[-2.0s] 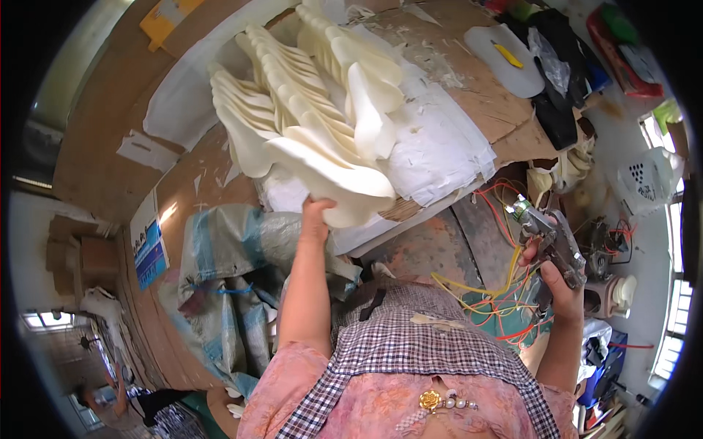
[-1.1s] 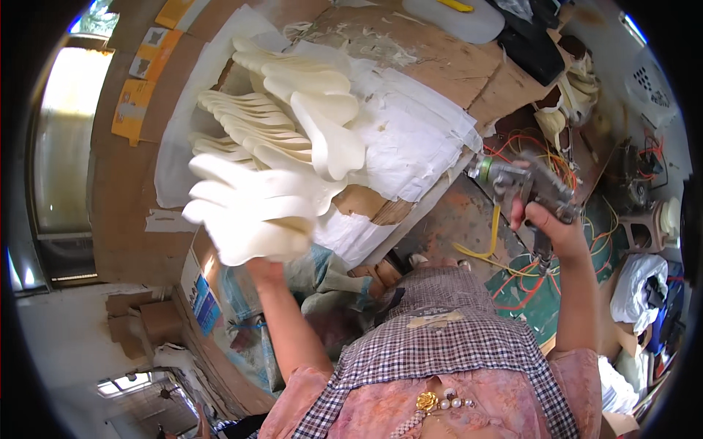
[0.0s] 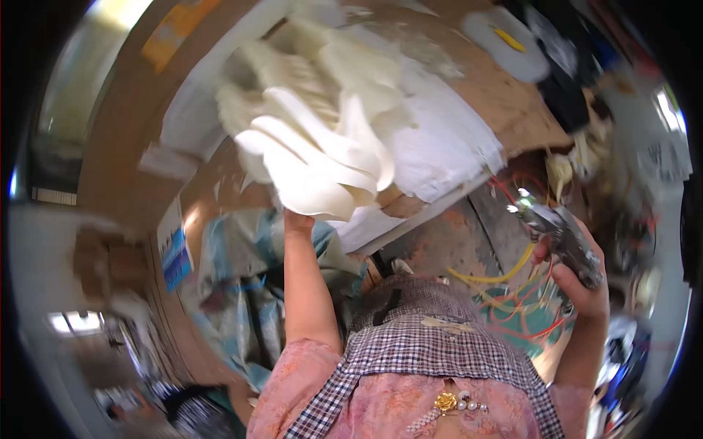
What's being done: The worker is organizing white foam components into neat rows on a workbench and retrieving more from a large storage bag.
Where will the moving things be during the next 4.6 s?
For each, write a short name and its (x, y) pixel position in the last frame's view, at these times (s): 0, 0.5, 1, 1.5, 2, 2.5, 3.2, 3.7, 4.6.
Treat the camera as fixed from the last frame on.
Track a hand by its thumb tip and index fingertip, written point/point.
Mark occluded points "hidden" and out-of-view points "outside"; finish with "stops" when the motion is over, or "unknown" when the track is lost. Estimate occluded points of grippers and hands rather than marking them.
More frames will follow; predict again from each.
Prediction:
metal spray gun with yellow hose: (558, 236) (436, 231) (497, 265) (497, 262) (463, 201) (541, 170) (556, 105) (547, 87) (403, 120)
bunch of white foam saddle pads: (313, 162) (190, 436) hidden hidden hidden hidden hidden hidden hidden
bunch of white foam saddle pads: hidden hidden (301, 189) (334, 147) (230, 187) (338, 138) (390, 85) (312, 63) (110, 295)
left hand: (287, 177)/(294, 160) (207, 432)/(203, 417) (209, 312)/(203, 310) (335, 164)/(325, 160) (253, 208)/(249, 207) (331, 156)/(315, 151) (383, 119)/(368, 101) (315, 125)/(305, 115) (195, 292)/(192, 287)
right hand: (554, 273)/(553, 220) (445, 252)/(438, 240) (483, 295)/(479, 242) (480, 296)/(491, 232) (445, 232)/(457, 178) (521, 210)/(534, 151) (558, 129)/(544, 91) (542, 105)/(535, 76) (409, 138)/(396, 127)

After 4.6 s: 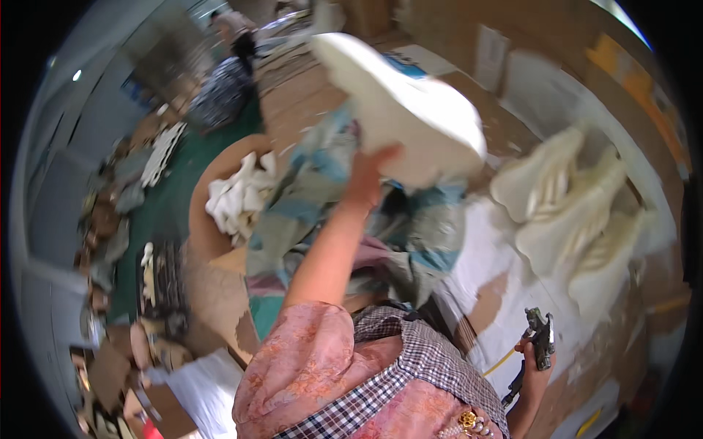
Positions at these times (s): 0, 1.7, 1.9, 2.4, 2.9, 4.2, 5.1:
metal spray gun with yellow hose: (539, 337) (560, 431) (563, 433) (566, 417) (571, 414) (545, 385) (574, 416)
bunch of white foam saddle pads: hidden (551, 232) (586, 282) (562, 268) (542, 292) (477, 174) (556, 255)
left hand: (383, 155)/(382, 142) (536, 232)/(533, 226) (571, 269)/(569, 262) (545, 261)/(551, 249) (527, 283)/(533, 276) (453, 190)/(461, 174) (535, 248)/(554, 234)
right hand: (526, 344)/(534, 330) (551, 429)/(570, 423) (552, 431)/(570, 422) (555, 420)/(571, 409) (562, 416)/(577, 406) (528, 390)/(557, 376) (565, 413)/(578, 405)

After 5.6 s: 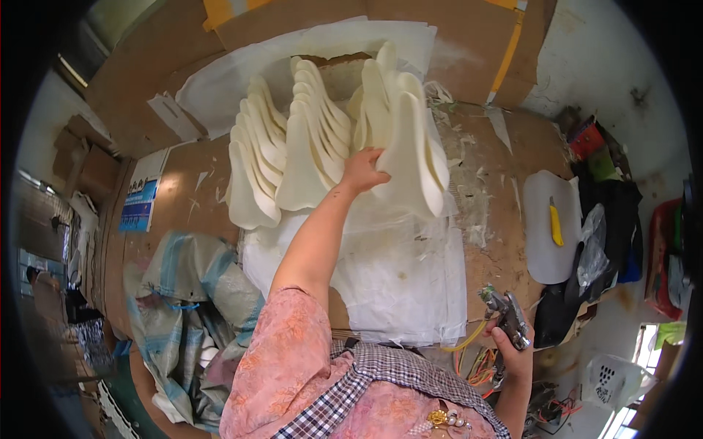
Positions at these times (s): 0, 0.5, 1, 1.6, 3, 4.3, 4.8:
metal spray gun with yellow hose: (506, 316) (486, 309) (436, 329) (392, 398) outside (508, 367) (499, 368)
bunch of white foam saddle pads: (413, 154) (139, 271) hidden hidden hidden hidden hidden
bunch of white foam saddle pads: hidden hidden (202, 227) (261, 180) (267, 175) (168, 168) (323, 135)
left hand: (386, 178)/(388, 155) (172, 322)/(148, 303) (141, 366)/(141, 361) (264, 200)/(261, 187) (263, 198)/(255, 174) (193, 213)/(190, 191) (302, 182)/(309, 158)
right hand: (493, 330)/(500, 306) (478, 334)/(476, 309) (422, 363)/(418, 309) (353, 418)/(380, 362) outside/(434, 405) (468, 397)/(505, 339) (457, 395)/(503, 339)

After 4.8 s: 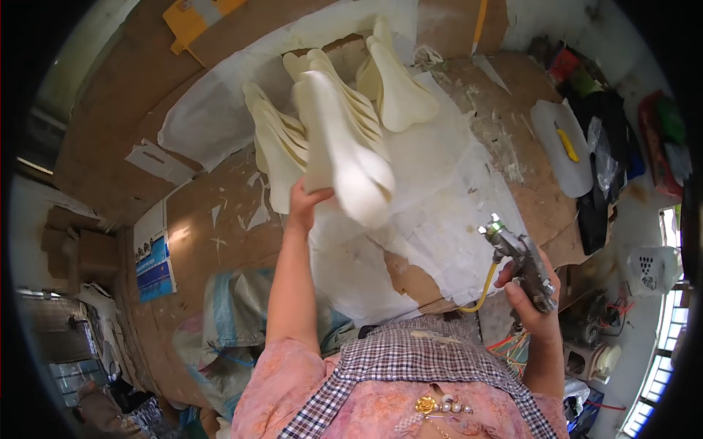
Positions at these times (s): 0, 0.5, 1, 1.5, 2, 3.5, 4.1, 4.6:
metal spray gun with yellow hose: (521, 261) (499, 262) (415, 250) (493, 280) (465, 299) (562, 285) (587, 251) (560, 227)
bunch of white foam saddle pads: (346, 154) (384, 141) outside hidden hidden hidden hidden hidden
bunch of white foam saddle pads: hidden hidden (296, 172) (296, 172) (307, 163) (305, 177) (386, 136) (387, 135)
left hand: (328, 193)/(324, 173) (377, 184)/(365, 161) (186, 397)/(181, 389) (210, 273)/(185, 272) (299, 185)/(292, 178) (297, 198)/(285, 184) (374, 157)/(361, 146) (371, 163)/(353, 152)
right hand: (504, 288)/(515, 244) (489, 284)/(496, 245) (431, 280)/(419, 248) (479, 311)/(476, 262) (456, 329)/(463, 275) (542, 308)/(562, 258) (580, 269)/(590, 234) (554, 243)/(558, 212)

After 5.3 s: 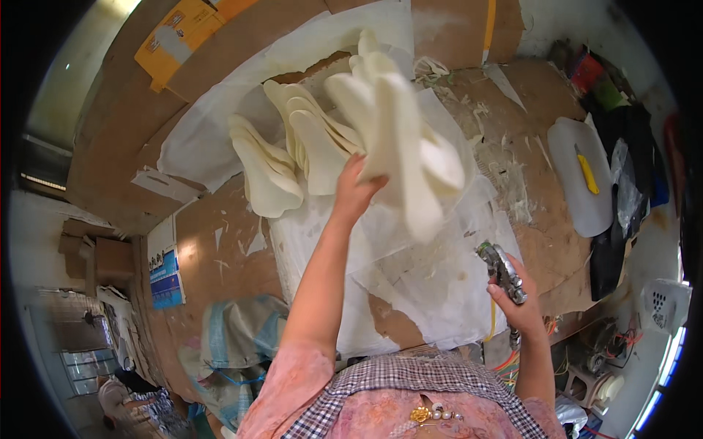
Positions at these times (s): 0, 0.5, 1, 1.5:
metal spray gun with yellow hose: (502, 272) (492, 275) (378, 322) (454, 334)
bunch of white foam saddle pads: (398, 148) (426, 145) (96, 380) hidden
left hand: (377, 178)/(373, 162) (399, 176)/(391, 163) (137, 379)/(150, 377) (198, 304)/(190, 304)
right hand: (488, 291)/(497, 257) (481, 294)/(489, 260) (382, 346)/(370, 309) (436, 366)/(439, 311)

